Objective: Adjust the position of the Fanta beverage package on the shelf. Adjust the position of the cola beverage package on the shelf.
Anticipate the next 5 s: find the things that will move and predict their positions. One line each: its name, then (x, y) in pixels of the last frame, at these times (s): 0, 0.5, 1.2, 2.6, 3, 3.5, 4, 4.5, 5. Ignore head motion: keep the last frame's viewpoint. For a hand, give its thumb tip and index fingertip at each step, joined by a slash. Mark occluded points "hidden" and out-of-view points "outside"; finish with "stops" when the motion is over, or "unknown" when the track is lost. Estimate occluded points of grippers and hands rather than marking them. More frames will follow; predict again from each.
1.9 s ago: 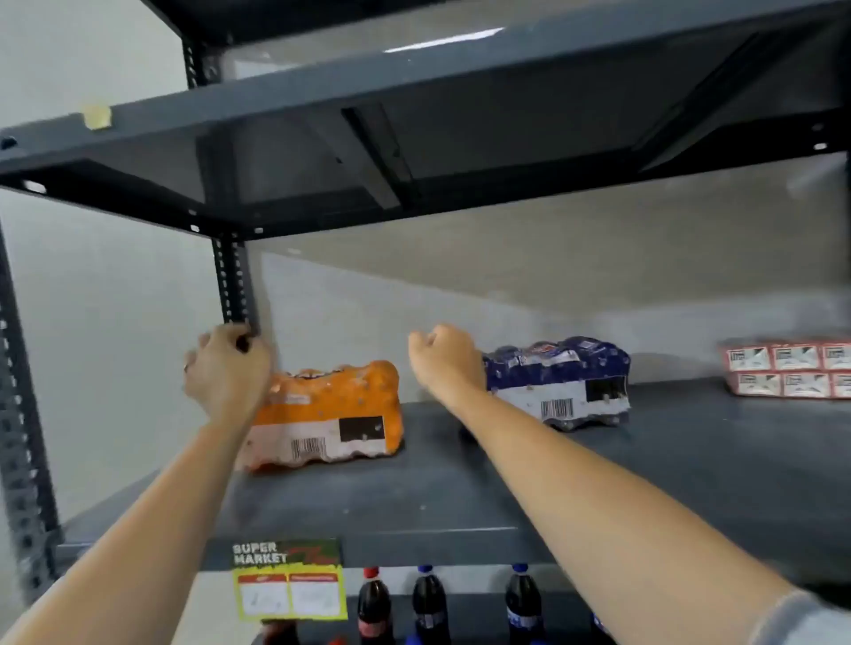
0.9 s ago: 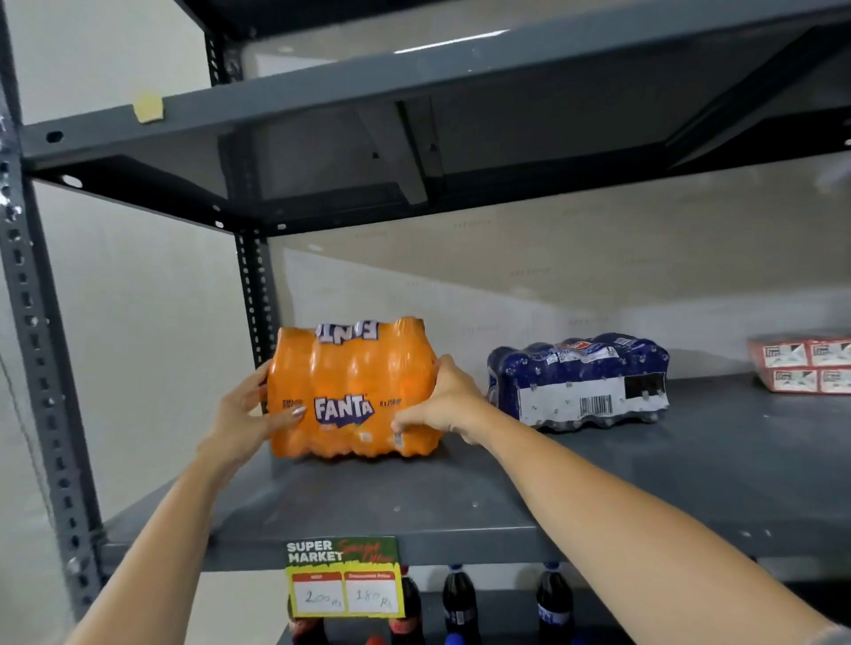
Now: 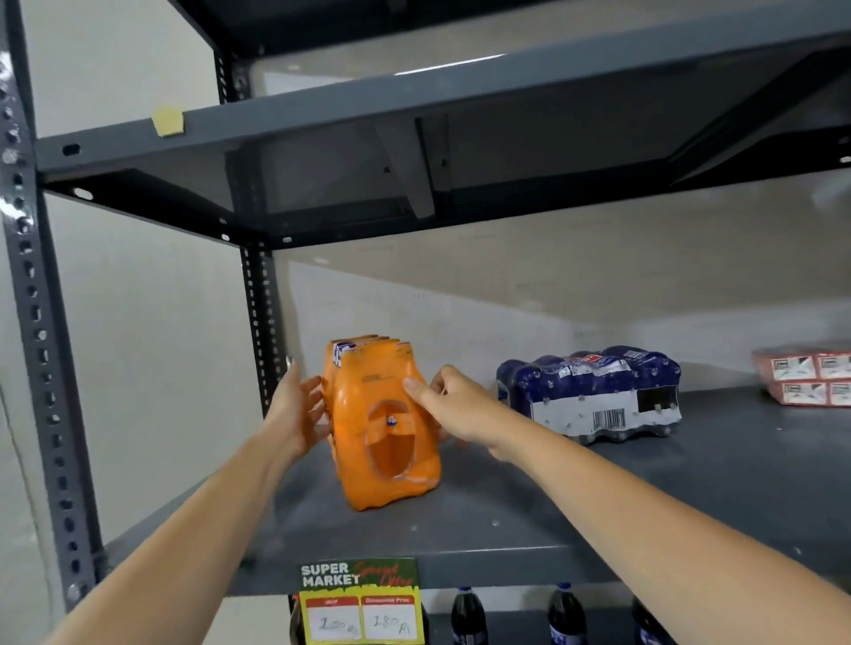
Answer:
orange Fanta multipack: (380, 422) (365, 423) (355, 412) (368, 429) stops
blue Thums Up cola multipack: (590, 395) (590, 395) (590, 395) (590, 395) (590, 400) (601, 379) (619, 381) (624, 381) (641, 397)
left hand: (285, 357)/(319, 379) (349, 348)/(348, 374) (301, 355)/(313, 383) (441, 299)/(440, 273) (558, 354)/(534, 379) (564, 378)/(489, 348) (594, 418)/(535, 371) (647, 375)/(562, 366) (595, 302)/(571, 347)
right hand: (404, 374)/(423, 397) (399, 336)/(412, 347) (392, 385)/(428, 363) (599, 312)/(621, 297) (622, 349)/(628, 372) (654, 374)/(666, 365) (684, 426)/(668, 388) (694, 294)/(655, 335) (667, 310)/(675, 358)

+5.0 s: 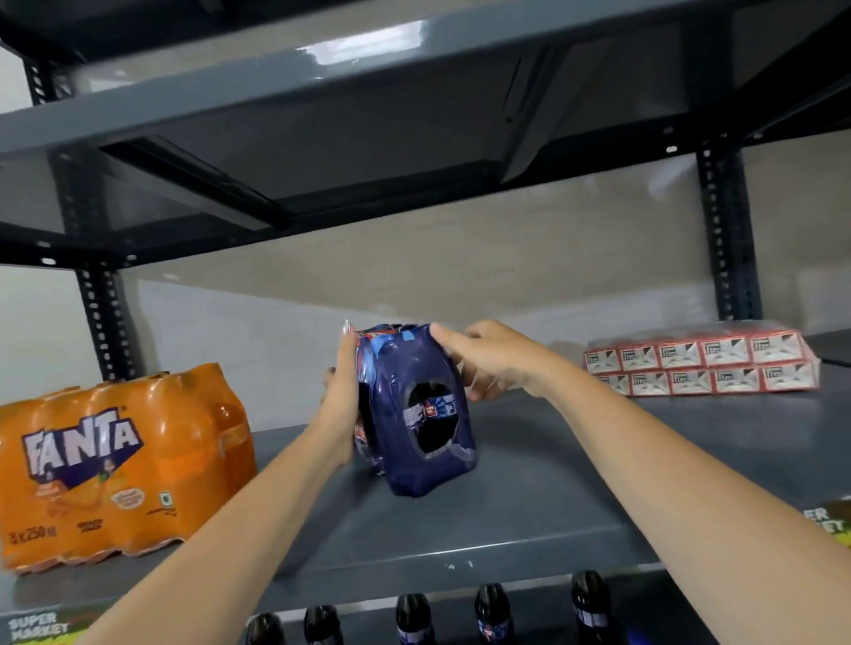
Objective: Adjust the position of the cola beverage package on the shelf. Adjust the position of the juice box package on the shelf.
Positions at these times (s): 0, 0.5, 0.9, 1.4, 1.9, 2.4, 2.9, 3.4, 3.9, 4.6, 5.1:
blue Thums Up cola multipack: (412, 408) (401, 410) (384, 402) (386, 393) (389, 412) (393, 418) stops
red Maaza juice box multipack: (702, 360) (702, 360) (702, 360) (702, 360) (702, 360) (702, 360) (702, 360) (657, 364) (671, 371) (688, 380) (649, 390)
left hand: (352, 319)/(378, 357) (395, 364)/(392, 353) (328, 360)/(293, 365) (307, 386)/(327, 382) (295, 400)/(326, 396) (330, 363)/(345, 326) (611, 314)/(579, 327) (595, 351)/(581, 358) (632, 425)/(599, 386) (653, 341)/(618, 354) (670, 342)/(674, 360)
right hand: (432, 321)/(452, 366) (414, 321)/(413, 343) (424, 352)/(446, 350) (429, 376)/(449, 362) (432, 395)/(465, 383) (494, 327)/(500, 352) (745, 298)/(750, 300) (697, 320)/(701, 327) (761, 370)/(702, 309) (762, 327)/(748, 331) (644, 318)/(642, 325)

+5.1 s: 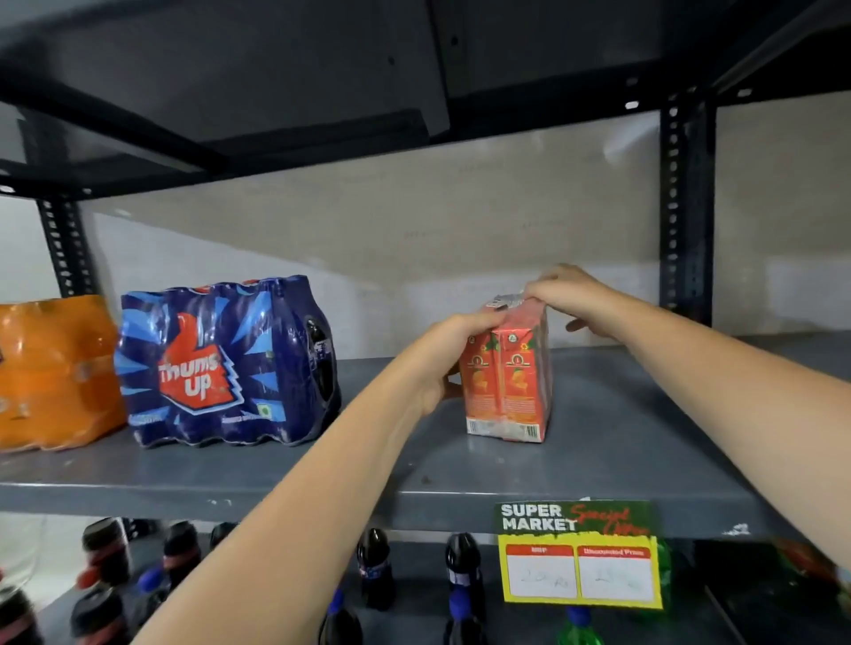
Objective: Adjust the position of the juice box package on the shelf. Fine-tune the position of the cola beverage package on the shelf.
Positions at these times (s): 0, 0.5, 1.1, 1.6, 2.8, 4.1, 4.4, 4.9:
blue Thums Up cola multipack: (223, 362) (223, 362) (223, 362) (223, 362) (223, 362) (223, 362) (216, 364) (202, 369)
red Maaza juice box multipack: (507, 368) (510, 350) (505, 347) (505, 366) (509, 396) stops
left hand: (508, 320)/(509, 339) (429, 308)/(431, 297) (417, 304)/(425, 319) (409, 311)/(411, 332) (360, 316)/(364, 369) (78, 382)/(58, 355) (153, 401)/(124, 362) (129, 414)/(108, 382)
right hand: (526, 294)/(530, 302) (532, 290)/(593, 290) (547, 287)/(562, 330) (566, 297)/(581, 333) (624, 300)/(629, 352) (180, 386)/(222, 331) (262, 377)/(300, 360) (264, 380)/(300, 372)

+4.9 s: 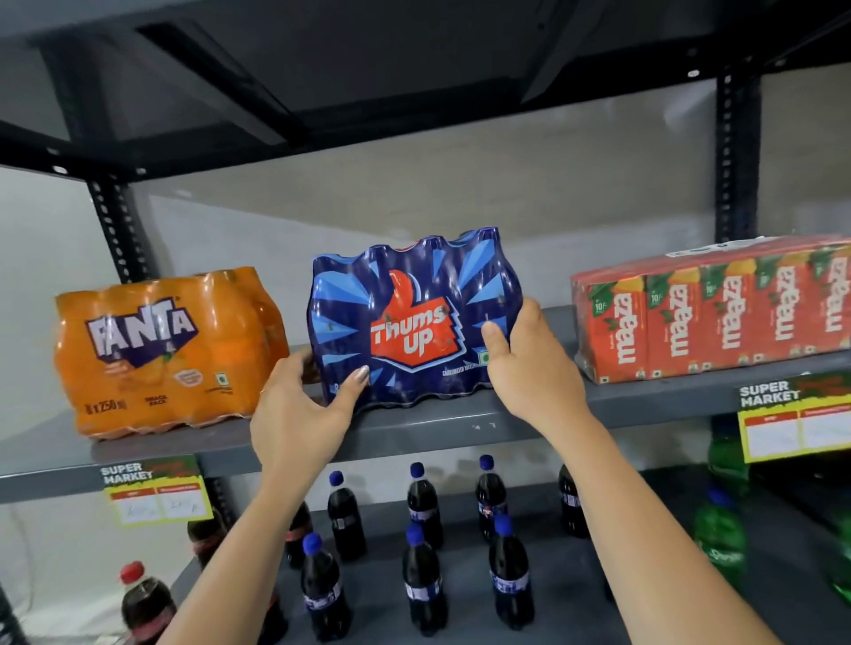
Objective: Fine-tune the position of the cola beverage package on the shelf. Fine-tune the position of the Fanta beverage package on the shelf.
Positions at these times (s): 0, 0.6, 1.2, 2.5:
orange Fanta multipack: (169, 354) (169, 354) (169, 354) (192, 356)
left hand: (360, 365)/(314, 342) (360, 373)/(315, 344) (76, 370)/(16, 356) (63, 380)/(81, 385)
right hand: (488, 321)/(503, 315) (485, 325)/(509, 319) (178, 371)/(193, 313) (215, 362)/(253, 344)

